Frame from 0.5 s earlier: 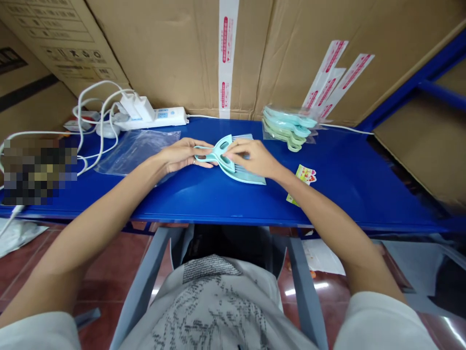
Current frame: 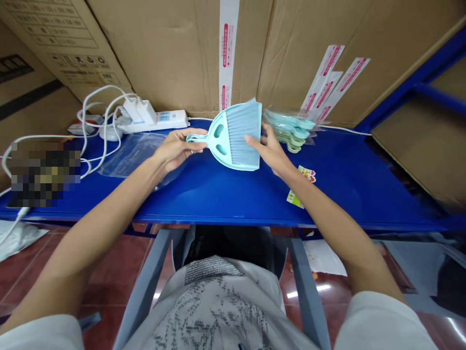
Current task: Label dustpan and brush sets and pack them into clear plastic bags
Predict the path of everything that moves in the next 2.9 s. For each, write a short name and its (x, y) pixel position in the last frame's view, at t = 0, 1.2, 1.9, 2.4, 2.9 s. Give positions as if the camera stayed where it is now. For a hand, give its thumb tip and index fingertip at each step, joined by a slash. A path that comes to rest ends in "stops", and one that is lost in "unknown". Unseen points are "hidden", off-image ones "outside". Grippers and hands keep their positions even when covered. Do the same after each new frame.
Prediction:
light blue dustpan and brush set: (232, 137) (235, 144) (236, 149) (233, 154) (233, 154)
black phone with white cable: (44, 175) (44, 175) (44, 175) (45, 176) (16, 183)
left hand: (208, 148)/(206, 134) (215, 147)/(210, 140) (216, 152)/(217, 150) (65, 182)/(53, 179) outside/(3, 185)
right hand: (243, 137)/(249, 122) (238, 144)/(245, 134) (238, 149)/(245, 140) (237, 152)/(242, 151) (237, 152)/(241, 151)

